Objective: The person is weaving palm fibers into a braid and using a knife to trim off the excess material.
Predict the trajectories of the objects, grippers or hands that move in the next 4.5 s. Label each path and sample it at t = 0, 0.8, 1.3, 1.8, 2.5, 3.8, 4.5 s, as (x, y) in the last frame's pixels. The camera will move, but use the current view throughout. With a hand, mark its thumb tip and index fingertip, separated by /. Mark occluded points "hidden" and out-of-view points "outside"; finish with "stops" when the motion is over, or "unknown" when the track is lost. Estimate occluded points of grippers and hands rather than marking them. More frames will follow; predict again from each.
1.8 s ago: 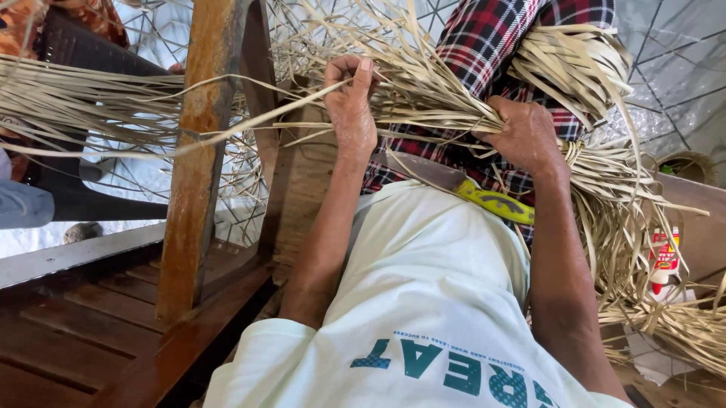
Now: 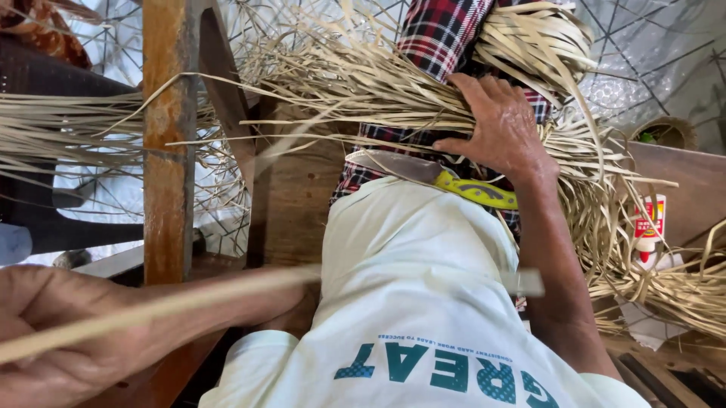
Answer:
knife with yellow-green handle: (433, 177) (443, 174) (455, 173) (455, 173) (431, 175) (487, 103) (573, 87)
single long palm fiber strip: (136, 313) (365, 83) (373, 75) (360, 64) (378, 70) (427, 104) (418, 76)
left hand: outside/(23, 341) (292, 87)/(292, 80) (281, 81)/(277, 72) (306, 69)/(307, 60) (349, 71)/(353, 65) (451, 102)/(441, 107) (374, 82)/(366, 86)
right hand: (437, 150)/(453, 76) (465, 174)/(471, 170) outside unknown

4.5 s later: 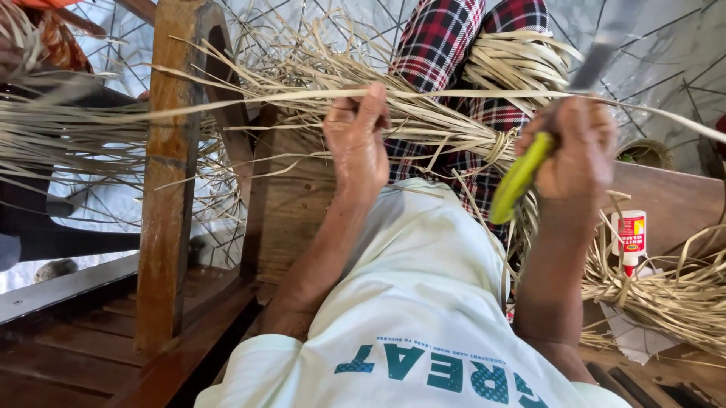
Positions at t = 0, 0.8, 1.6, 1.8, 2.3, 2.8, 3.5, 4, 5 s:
knife with yellow-green handle: (564, 108) (495, 97) (441, 98) (467, 103) (631, 208) (485, 133) (410, 105) (507, 182) (388, 104)
single long palm fiber strip: (420, 93) (387, 89) (399, 96) (375, 90) (385, 108) (389, 82) (384, 98) (366, 106) (359, 91)
left hand: (378, 97)/(370, 101) (364, 91)/(358, 98) (378, 81)/(373, 95) (337, 73)/(329, 84) (230, 64)/(228, 69) (340, 70)/(337, 78) (371, 79)/(365, 96) (276, 64)/(269, 76) (336, 75)/(332, 81)
right hand: (575, 103)/(562, 116) (494, 98)/(498, 100) (426, 101)/(426, 105) (450, 117)/(455, 116) (663, 174)/(653, 175) (481, 142)/(483, 130) (404, 104)/(404, 107) (510, 163)/(514, 172) (387, 127)/(391, 84)

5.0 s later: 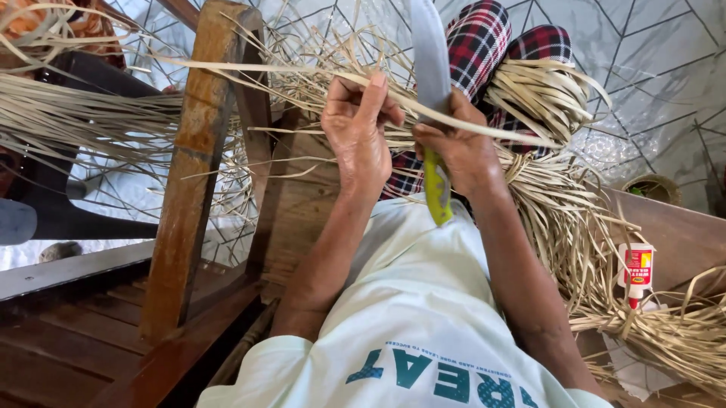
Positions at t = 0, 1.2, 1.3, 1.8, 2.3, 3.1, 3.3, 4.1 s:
knife with yellow-green handle: (433, 113) (431, 100) (423, 95) (453, 137) (564, 227) (477, 110) (487, 116) (446, 97)
single long palm fiber strip: (397, 99) (407, 102) (407, 104) (386, 112) (412, 120) (516, 122) (455, 120) (358, 59)
left hand: (380, 82)/(374, 87) (353, 98)/(353, 97) (351, 95)/(351, 97) (314, 57)/(313, 64) (232, 22)/(233, 17) (429, 90)/(439, 121) (437, 91)/(440, 105) (407, 74)/(419, 88)
right hand: (418, 135)/(425, 94) (407, 102)/(415, 103) (404, 104)/(413, 107) (434, 159)/(441, 155) (565, 208)/(563, 212) (459, 123)/(467, 120) (456, 124)/(467, 117) (433, 129)/(439, 122)

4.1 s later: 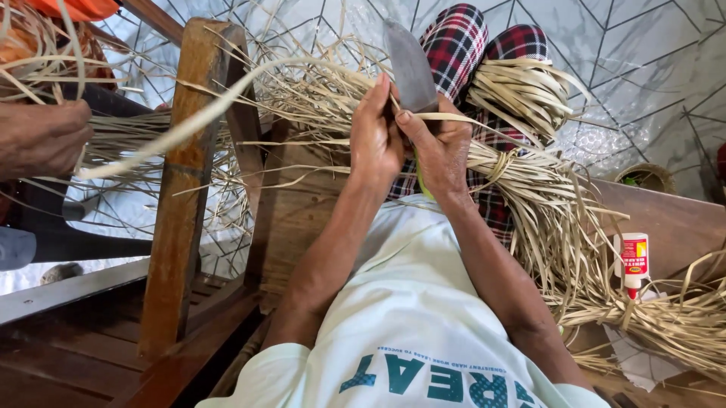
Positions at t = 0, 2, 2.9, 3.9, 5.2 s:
knife with yellow-green handle: (417, 100) (659, 201) (440, 114) (475, 120) (500, 189)
single long palm fiber strip: (329, 68) (394, 124) (422, 108) (419, 76) (400, 90)
left hand: (380, 79)/(393, 92) (371, 44)/(375, 62) (427, 75)/(428, 97) (374, 55)/(391, 59) (307, 12)/(319, 46)
right hand: (407, 132)/(413, 125) (674, 109)/(676, 109) (406, 109)/(440, 120) (457, 136)/(469, 131) (480, 198)/(485, 191)

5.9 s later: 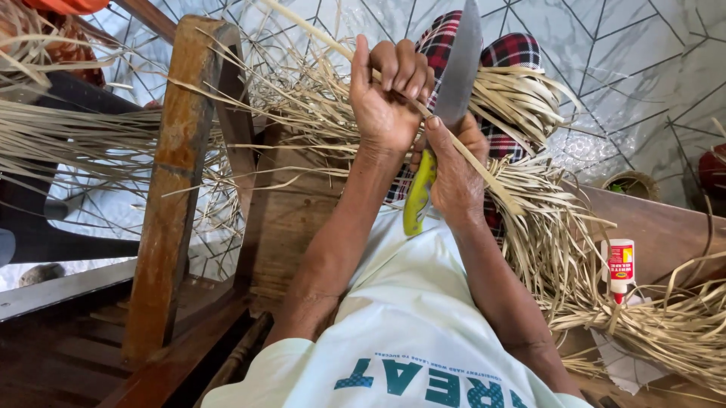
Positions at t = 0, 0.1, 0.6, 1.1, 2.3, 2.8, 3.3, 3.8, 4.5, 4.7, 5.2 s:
knife with yellow-green handle: (446, 122) (452, 114) (417, 120) (468, 253) (442, 210) (442, 210) (442, 210) (442, 210) (484, 228) (481, 226) (500, 206)
single long palm fiber strip: (417, 107) (416, 98) (449, 162) (400, 79) (451, 133) (460, 143) (328, 171) (332, 175) (329, 175) (326, 162) (306, 166)
left hand: (367, 40)/(383, 87) (370, 42)/(391, 82) (378, 57)/(387, 76) (345, 54)/(354, 66) (397, 70)/(425, 94) (435, 100)/(444, 149) (474, 168)/(480, 158) (469, 198)/(470, 200) (466, 201)/(473, 198) (464, 203)/(470, 193) (453, 204)/(459, 196)
right hand: (433, 122)/(434, 121) (435, 121)/(438, 119) (406, 143)/(422, 143) (429, 234)/(443, 230) (484, 163)/(475, 158) (505, 150)/(494, 170) (420, 177)/(424, 164) (510, 205)/(515, 210) (426, 202)/(424, 200) (423, 215)/(428, 219) (500, 213)/(497, 210)

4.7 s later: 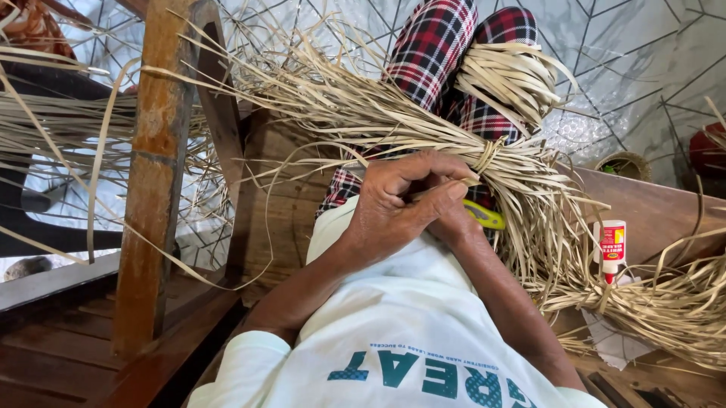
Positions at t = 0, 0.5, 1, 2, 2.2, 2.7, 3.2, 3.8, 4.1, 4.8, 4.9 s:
knife with yellow-green handle: (476, 213) (496, 191) (537, 207) (500, 199) (500, 180) (491, 160) (549, 171) (536, 196) (536, 197) (538, 211) (538, 211)
single long palm fiber strip: (312, 147) (290, 152) (314, 147) (298, 128) (309, 164) stops
left hand: (459, 190)/(465, 178) (447, 191)/(453, 182) (463, 211)/(473, 198) (463, 211)/(467, 197) (455, 201)/(465, 185) (448, 183)/(450, 173) (453, 181)/(455, 175) (467, 200)/(468, 190) (467, 205)/(467, 192) (465, 214)/(468, 196) (465, 215)/(468, 198)
right hand: (417, 202)/(422, 206) (497, 199)/(493, 196) (475, 217)/(507, 219) (474, 202)/(508, 195) (463, 202)/(497, 182) (457, 183)/(487, 164) (499, 179)/(508, 169) (479, 208)/(480, 200) (473, 208)/(483, 198) (471, 218)/(488, 234) (469, 218)/(488, 241)

